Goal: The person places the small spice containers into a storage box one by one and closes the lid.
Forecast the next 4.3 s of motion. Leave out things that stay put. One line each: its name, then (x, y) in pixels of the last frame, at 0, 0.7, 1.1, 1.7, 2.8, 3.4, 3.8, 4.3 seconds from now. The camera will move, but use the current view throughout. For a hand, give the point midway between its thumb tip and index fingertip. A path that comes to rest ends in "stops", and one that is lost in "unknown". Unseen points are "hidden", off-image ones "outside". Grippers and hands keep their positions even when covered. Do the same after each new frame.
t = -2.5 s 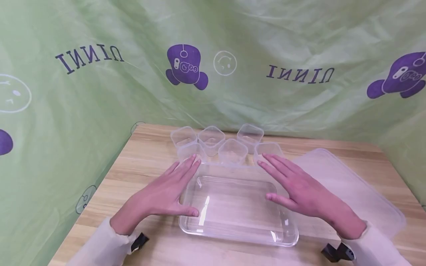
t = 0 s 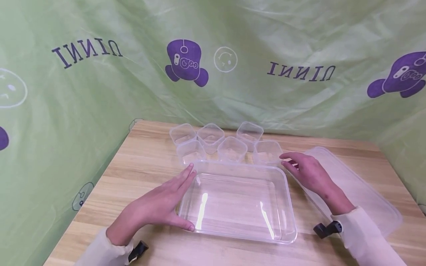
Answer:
small clear plastic container: (268, 153) (268, 152) (270, 148) (268, 147) (264, 176) (265, 184) (268, 185) (269, 185)
right hand: (283, 160) (283, 161) (287, 157) (287, 159) (286, 190) (280, 196) (281, 198) (282, 200)

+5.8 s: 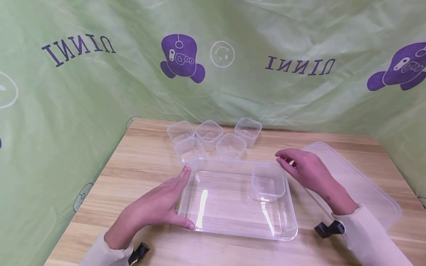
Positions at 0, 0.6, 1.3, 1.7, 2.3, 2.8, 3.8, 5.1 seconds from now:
right hand: (279, 160) (268, 149) (258, 140) (253, 139) stops

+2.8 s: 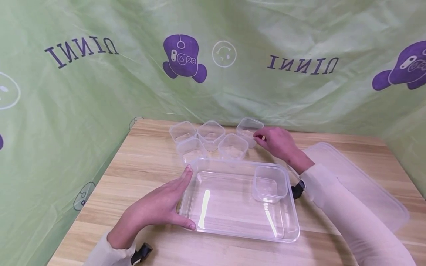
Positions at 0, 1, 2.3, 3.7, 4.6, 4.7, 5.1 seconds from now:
small clear plastic container: (250, 131) (250, 131) (247, 132) (257, 129) (273, 134) (274, 134) (276, 143)
right hand: (255, 138) (255, 138) (256, 138) (266, 135) (287, 143) (288, 144) (291, 153)

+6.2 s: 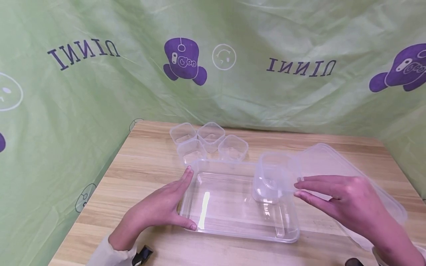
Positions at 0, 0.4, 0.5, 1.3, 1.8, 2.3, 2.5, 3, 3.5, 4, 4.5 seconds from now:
small clear plastic container: (278, 174) (276, 184) (276, 187) (277, 209) (278, 215) stops
right hand: (301, 192) (301, 202) (301, 206) (299, 225) (295, 231) (291, 234) (292, 235) (295, 237) stops

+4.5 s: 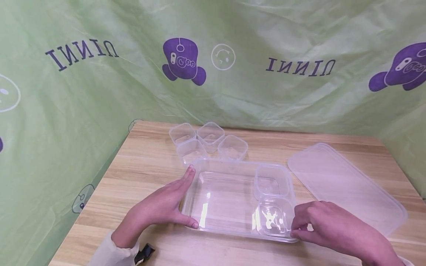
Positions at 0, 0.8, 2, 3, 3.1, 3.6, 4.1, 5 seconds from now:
right hand: (295, 239) (280, 198) (251, 152) (247, 148) (247, 148) (246, 149) (244, 151) (243, 152)

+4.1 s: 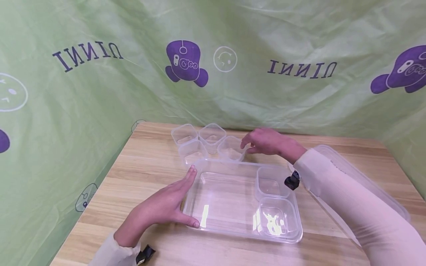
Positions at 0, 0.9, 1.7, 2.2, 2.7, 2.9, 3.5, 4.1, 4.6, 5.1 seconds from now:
small clear plastic container: (232, 149) (230, 149) (231, 149) (233, 147) (238, 142) (240, 140) (242, 141) (241, 153) (240, 165) (242, 171)
right hand: (245, 152) (245, 153) (244, 153) (246, 151) (251, 146) (253, 144) (257, 147) (257, 160) (257, 173) (257, 180)

